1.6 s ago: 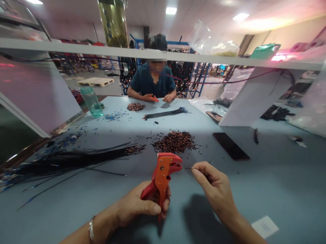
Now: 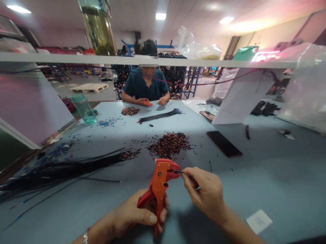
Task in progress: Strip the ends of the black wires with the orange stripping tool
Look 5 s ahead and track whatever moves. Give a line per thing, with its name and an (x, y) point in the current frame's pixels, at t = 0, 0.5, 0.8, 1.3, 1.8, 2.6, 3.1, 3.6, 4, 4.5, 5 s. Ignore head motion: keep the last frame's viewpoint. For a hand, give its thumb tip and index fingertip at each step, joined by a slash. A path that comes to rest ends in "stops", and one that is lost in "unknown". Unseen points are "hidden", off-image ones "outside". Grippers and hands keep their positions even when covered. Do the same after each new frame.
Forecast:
orange and red wire stripper: (158, 188) (159, 189) (158, 190) (158, 190) (157, 190) (157, 190) (157, 191) (156, 191) (158, 192) (154, 182) (147, 175)
single black wire: (195, 182) (194, 183) (195, 185) (195, 186) (196, 187) (196, 187) (196, 187) (196, 187) (198, 190) (195, 182) (191, 180)
left hand: (157, 224)/(167, 206) (158, 223)/(168, 207) (161, 221)/(165, 211) (161, 222)/(164, 212) (162, 216)/(159, 215) (162, 218)/(157, 217) (161, 220)/(159, 215) (162, 220)/(158, 217) (166, 224)/(156, 222) (159, 211)/(155, 206) (157, 197)/(157, 187)
right hand: (187, 173)/(183, 178) (187, 174)/(182, 179) (186, 175)/(182, 181) (186, 176)/(182, 181) (186, 176)/(182, 182) (186, 176)/(180, 179) (187, 176)/(180, 180) (187, 177)/(181, 180) (188, 179)/(182, 182) (187, 173)/(181, 174) (184, 174)/(178, 172)

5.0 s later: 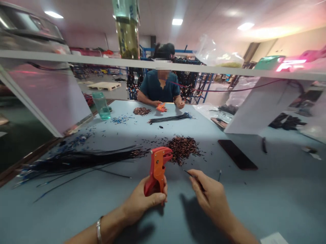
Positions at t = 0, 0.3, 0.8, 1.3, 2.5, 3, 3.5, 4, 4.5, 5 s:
orange and red wire stripper: (157, 174) (155, 173) (174, 197) (176, 201) (174, 202) (174, 200) (173, 199) (173, 198) (171, 191) (151, 169)
single black wire: (201, 185) (198, 188) (203, 178) (203, 178) (200, 179) (201, 179) (200, 180) (200, 180) (202, 183) (202, 182)
left hand: (167, 196)/(165, 187) (163, 185)/(160, 184) (163, 204)/(169, 189) (164, 201)/(169, 187) (160, 199)/(168, 188) (161, 199)/(166, 193) (160, 199)/(165, 196) (161, 196)/(162, 198) (162, 196)/(161, 196) (158, 186)/(155, 182)
right hand: (194, 178)/(188, 175) (188, 181)/(187, 187) (187, 186)/(186, 188) (183, 194)/(187, 197) (176, 198)/(183, 203) (176, 197)/(181, 203) (176, 199)/(181, 203) (178, 202)/(182, 207) (177, 199)/(183, 208) (186, 190)/(183, 193)

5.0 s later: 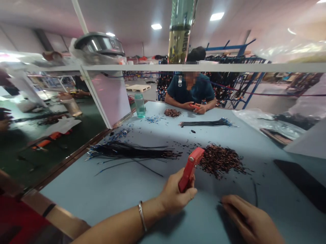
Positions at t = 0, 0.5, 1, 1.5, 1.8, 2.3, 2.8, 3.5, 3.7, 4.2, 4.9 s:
orange and red wire stripper: (189, 171) (180, 154) (145, 139) (147, 143) (147, 141) (147, 143) (147, 144) (154, 140) (172, 150) (199, 179) (199, 181)
single black wire: (253, 205) (261, 211) (260, 208) (261, 208) (262, 208) (262, 209) (261, 207) (250, 208) (250, 204) (264, 207) (249, 206)
left hand: (198, 192)/(193, 186) (189, 172)/(183, 170) (151, 141)/(151, 144) (151, 140)/(153, 145) (151, 141)/(154, 144) (153, 142)/(154, 146) (154, 143)/(154, 147) (164, 145)/(162, 146) (182, 161)/(182, 159) (208, 208)/(200, 201) (202, 206)/(206, 203)
right hand: (227, 206)/(222, 208) (227, 205)/(222, 208) (226, 204)/(222, 207) (227, 203)/(222, 207) (226, 203)/(222, 207) (227, 206)/(222, 207) (228, 205)/(222, 205) (235, 193)/(228, 194) (236, 188)/(229, 191) (224, 198)/(218, 202) (232, 193)/(229, 199)

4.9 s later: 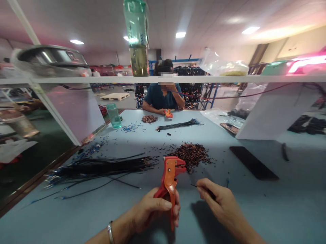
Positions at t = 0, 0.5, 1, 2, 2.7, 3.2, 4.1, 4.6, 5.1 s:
orange and red wire stripper: (169, 183) (176, 191) (167, 182) (181, 203) (171, 186) (174, 195) (175, 198) stops
single black wire: (211, 194) (214, 193) (209, 194) (215, 193) (216, 191) (215, 194) (217, 199) (217, 202) (218, 203)
left hand: (171, 207)/(177, 202) (175, 218)/(183, 214) (175, 201)/(174, 198) (167, 206)/(175, 191) (172, 209)/(181, 202) (170, 218)/(184, 216) (174, 223)/(184, 220) (174, 225)/(183, 221) (179, 225)/(178, 226)
right hand: (199, 186)/(197, 192) (200, 186)/(198, 192) (196, 190)/(197, 197) (199, 189)/(198, 197) (205, 186)/(203, 190) (206, 188)/(203, 193) (203, 191)/(200, 196) (205, 191)/(201, 195) (208, 192)/(203, 199)

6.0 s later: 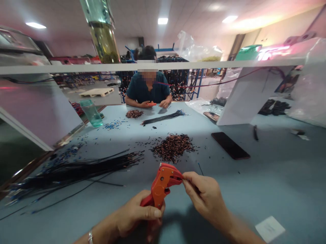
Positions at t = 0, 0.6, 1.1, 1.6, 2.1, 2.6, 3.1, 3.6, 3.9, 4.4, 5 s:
orange and red wire stripper: (158, 192) (160, 191) (158, 190) (148, 176) (148, 176) (148, 175) (141, 172) (166, 191) (168, 196) stops
single black wire: (197, 188) (196, 188) (195, 187) (186, 180) (189, 184) (193, 179) (193, 180) (199, 180) stops
left hand: (162, 215)/(159, 217) (166, 217)/(160, 219) (162, 215)/(155, 216) (154, 196)/(157, 187) (154, 195)/(157, 186) (154, 195)/(157, 186) (153, 188)/(152, 179) (154, 199)/(160, 183) (156, 202)/(160, 186) (155, 203)/(161, 188) (155, 200)/(160, 186)
right hand: (185, 180)/(181, 185) (187, 180)/(182, 184) (185, 177)/(181, 181) (179, 179)/(177, 179) (179, 180)/(178, 186) (183, 174)/(180, 177) (182, 174)/(183, 181) (176, 177)/(178, 184) (172, 188)/(177, 191) (169, 192)/(171, 194) (167, 193)/(168, 198)

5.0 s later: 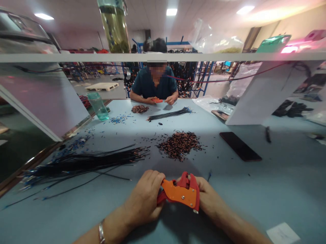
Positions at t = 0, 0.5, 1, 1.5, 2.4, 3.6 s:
orange and red wire stripper: (174, 192) (174, 193) (173, 193) (173, 195) (172, 195) (155, 175)
single black wire: (208, 180) (208, 179) (207, 179) (207, 179) (207, 180) (198, 178)
left hand: (161, 196)/(167, 182) (159, 196)/(167, 183) (158, 196)/(167, 182) (159, 195)/(166, 184) (159, 193)/(164, 192) (154, 181)/(160, 189)
right hand: (175, 190)/(175, 194) (175, 192)/(172, 195) (175, 190)/(172, 195) (174, 195)/(176, 204) (175, 197)/(184, 207) (187, 175)/(183, 176)

